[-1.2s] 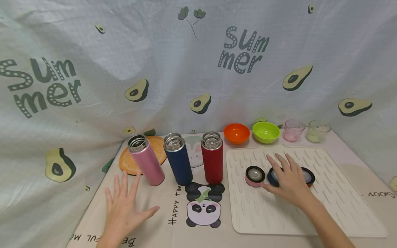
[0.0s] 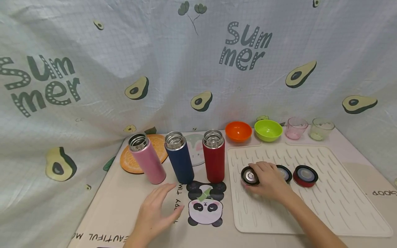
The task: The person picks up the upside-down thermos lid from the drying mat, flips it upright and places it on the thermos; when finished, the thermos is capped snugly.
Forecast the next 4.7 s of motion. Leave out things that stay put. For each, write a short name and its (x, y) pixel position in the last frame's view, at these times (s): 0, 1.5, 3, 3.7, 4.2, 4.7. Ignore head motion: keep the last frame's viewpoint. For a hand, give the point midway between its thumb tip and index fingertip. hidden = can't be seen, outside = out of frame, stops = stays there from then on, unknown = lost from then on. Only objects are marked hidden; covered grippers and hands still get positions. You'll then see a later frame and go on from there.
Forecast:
pink thermos lid with steel top: (251, 176) (213, 207) (201, 187) (153, 156) (134, 144) (134, 139)
left hand: (178, 196) (211, 207) (158, 170) (123, 147) unknown
right hand: (245, 175) (209, 203) (194, 185) (148, 155) (129, 143) (131, 137)

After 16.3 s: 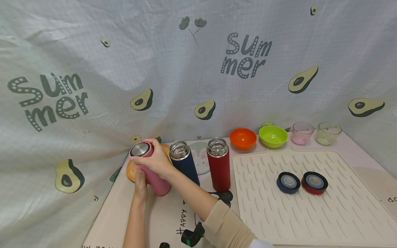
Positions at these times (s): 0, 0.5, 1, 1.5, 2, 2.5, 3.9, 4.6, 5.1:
navy blue thermos lid: (288, 183) (288, 183) (288, 183) (288, 183) (288, 183) (289, 182) (227, 214) (214, 199) (220, 204)
right hand: (135, 150) (140, 149) (149, 174) (198, 189) (260, 178) (281, 180) (219, 214) (221, 200) (217, 202)

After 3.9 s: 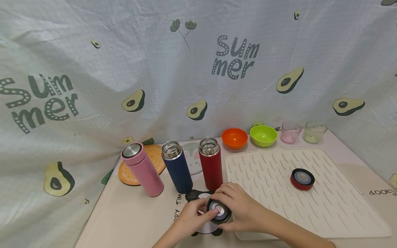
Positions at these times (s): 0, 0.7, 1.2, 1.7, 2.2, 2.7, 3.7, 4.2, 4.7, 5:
navy blue thermos lid: (218, 210) (205, 196) (210, 199) (209, 197) (190, 164) (169, 149) stops
left hand: (214, 208) (200, 198) (206, 204) (200, 198) (165, 166) (170, 160) stops
right hand: (211, 211) (213, 198) (209, 199) (204, 195) (188, 166) (164, 149) (164, 146) (165, 142) stops

